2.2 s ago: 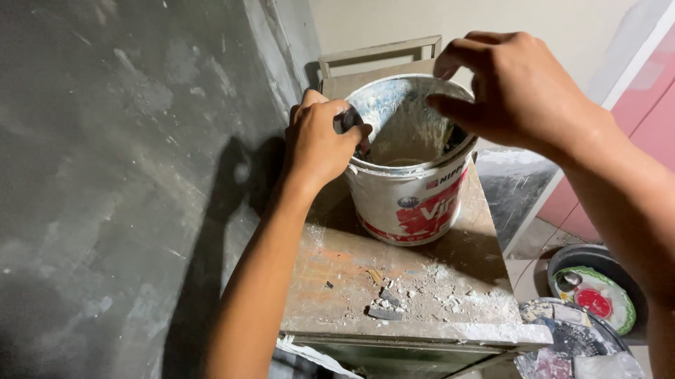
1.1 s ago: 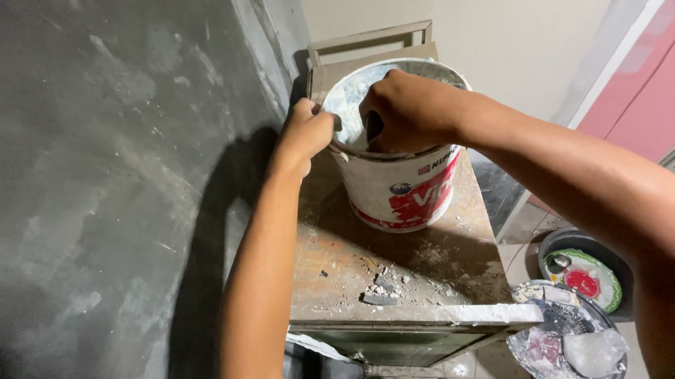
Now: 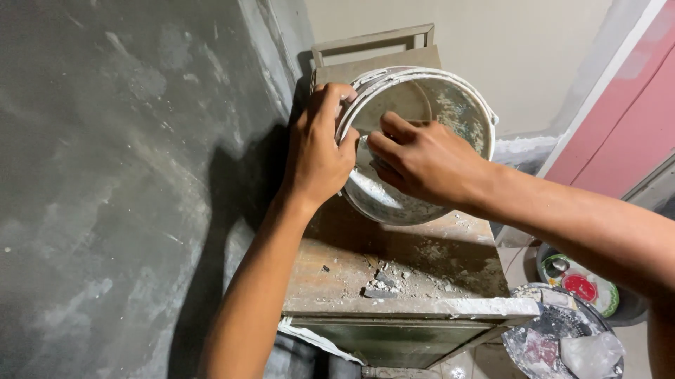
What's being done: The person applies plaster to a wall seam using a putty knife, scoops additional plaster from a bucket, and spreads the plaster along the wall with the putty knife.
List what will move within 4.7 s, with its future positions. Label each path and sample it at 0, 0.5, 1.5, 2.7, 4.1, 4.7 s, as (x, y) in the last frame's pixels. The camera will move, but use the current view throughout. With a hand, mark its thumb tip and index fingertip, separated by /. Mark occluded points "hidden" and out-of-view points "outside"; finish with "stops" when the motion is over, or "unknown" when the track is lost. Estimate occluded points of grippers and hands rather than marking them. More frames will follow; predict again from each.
putty knife with red and black handle: (370, 151) (374, 166) (377, 169) (374, 176) (376, 155) (387, 144)
left hand: (349, 125)/(349, 95) (339, 129)/(340, 101) (349, 147)/(349, 125) (339, 146)/(336, 131) (337, 150)/(331, 135) (336, 149)/(329, 135)
right hand: (381, 165)/(377, 139) (376, 181)/(366, 149) (380, 183)/(380, 157) (387, 181)/(391, 182) (376, 163)/(397, 156) (396, 143)/(408, 132)

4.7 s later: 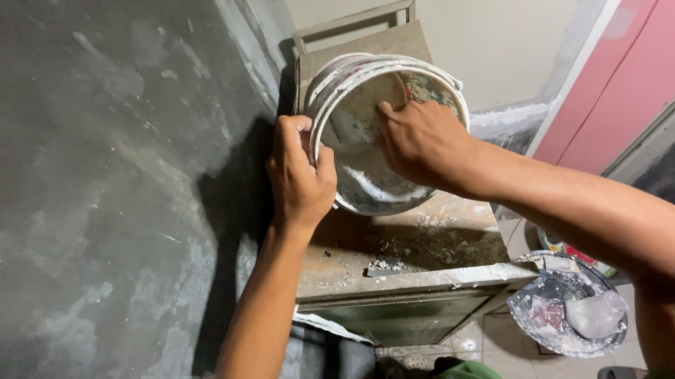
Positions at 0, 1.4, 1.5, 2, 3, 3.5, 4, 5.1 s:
white paint bucket with red label: (386, 134) (390, 129) (390, 130) (381, 128) (387, 132) (389, 122) (382, 116) (368, 126)
putty knife with red and black handle: (372, 130) (359, 149) (357, 149) (385, 150) (399, 161) (386, 157) (376, 155) (397, 45)
left hand: (318, 140)/(310, 126) (318, 140)/(308, 125) (319, 139)/(308, 124) (313, 137)/(301, 126) (318, 132)/(309, 121) (316, 137)/(305, 126) (315, 134)/(302, 125) (294, 91)/(280, 92)
right hand: (381, 128)/(393, 116) (364, 148)/(396, 145) (365, 150)/(386, 144) (397, 157)/(393, 143) (422, 159)/(412, 145) (406, 164)/(400, 137) (393, 170)/(398, 158) (445, 32)/(449, 30)

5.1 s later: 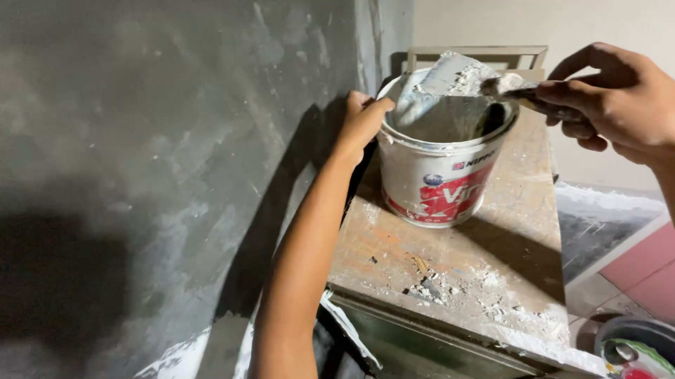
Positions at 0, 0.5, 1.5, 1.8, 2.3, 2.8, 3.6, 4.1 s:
white paint bucket with red label: (443, 153) (421, 128) hidden hidden hidden hidden hidden hidden
putty knife with red and black handle: (498, 86) (439, 134) outside outside outside hidden hidden hidden
left hand: (388, 103)/(375, 102) (255, 275)/(243, 271) unknown
right hand: (548, 86)/(553, 86) (469, 128)/(469, 121) outside outside outside outside unknown

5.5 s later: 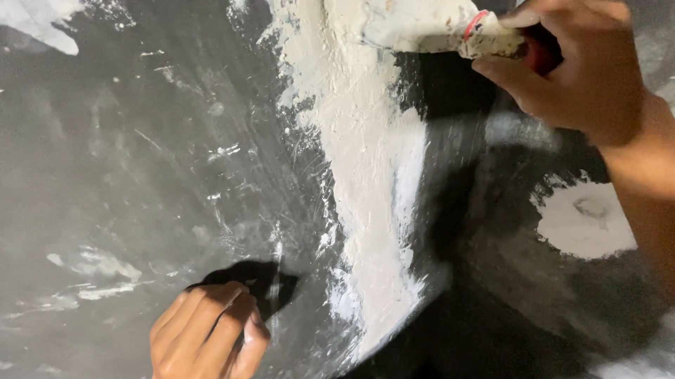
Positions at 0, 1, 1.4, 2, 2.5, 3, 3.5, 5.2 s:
putty knife with red and black handle: (467, 34) (441, 84) (442, 120) (422, 157) (403, 139) (437, 138) (426, 169) hidden
left hand: (249, 309)/(247, 301) (247, 297)/(246, 290) (246, 295)/(244, 288) (241, 289)/(238, 283) (244, 301)/(239, 296) (229, 281)/(226, 282) (233, 292)/(226, 286) (236, 264)/(233, 265)
right hand: (492, 66)/(513, 26) (444, 123)/(471, 110) (445, 156)/(457, 140) (432, 187)/(450, 179) (403, 172)/(420, 158) (440, 165)/(453, 154) (435, 195)/(454, 192) unknown

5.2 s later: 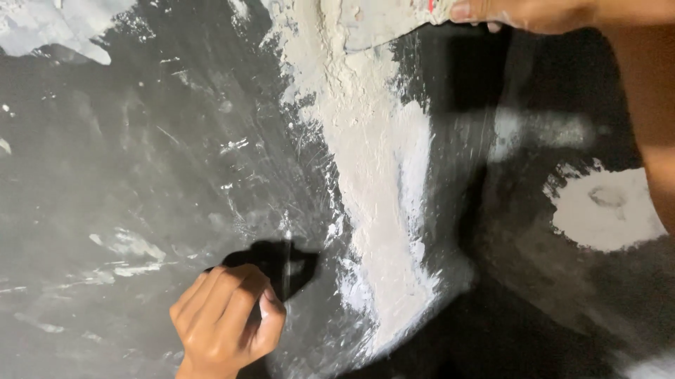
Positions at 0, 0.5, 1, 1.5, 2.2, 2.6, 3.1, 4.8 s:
putty knife with red and black handle: hidden outside outside outside (465, 32) (480, 70) (459, 85) outside
left hand: (264, 282)/(260, 283) (219, 149)/(207, 150) (224, 138)/(215, 143) (220, 131)/(214, 136) (230, 133)/(220, 146) (229, 135)/(216, 148) (218, 145)/(204, 156) (209, 158)/(197, 167)

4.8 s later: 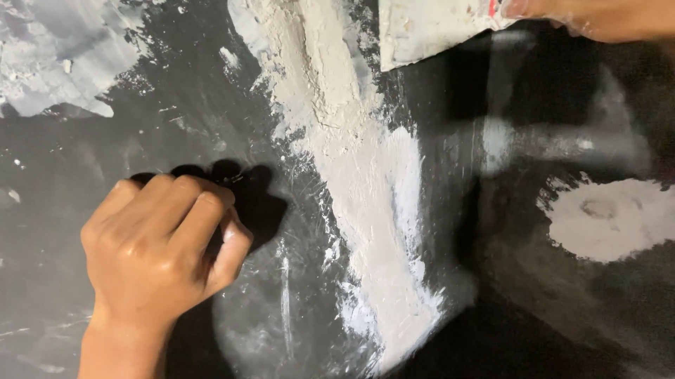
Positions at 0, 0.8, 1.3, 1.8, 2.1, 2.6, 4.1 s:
putty knife with red and black handle: (480, 13) (501, 28) (457, 37) (451, 34) (467, 41) (476, 55) (420, 171)
left hand: (225, 209)/(214, 218) (225, 203)/(212, 212) (220, 201)/(211, 210) (228, 198)/(213, 213) (225, 195)/(213, 208) (238, 205)/(225, 219) (223, 214)/(213, 223)
right hand: (471, 28)/(471, 22) (513, 32)/(510, 32) (475, 53)/(476, 27) (481, 57)/(485, 43) (488, 56)/(497, 46) (501, 49)/(519, 51) (449, 198)/(427, 211)

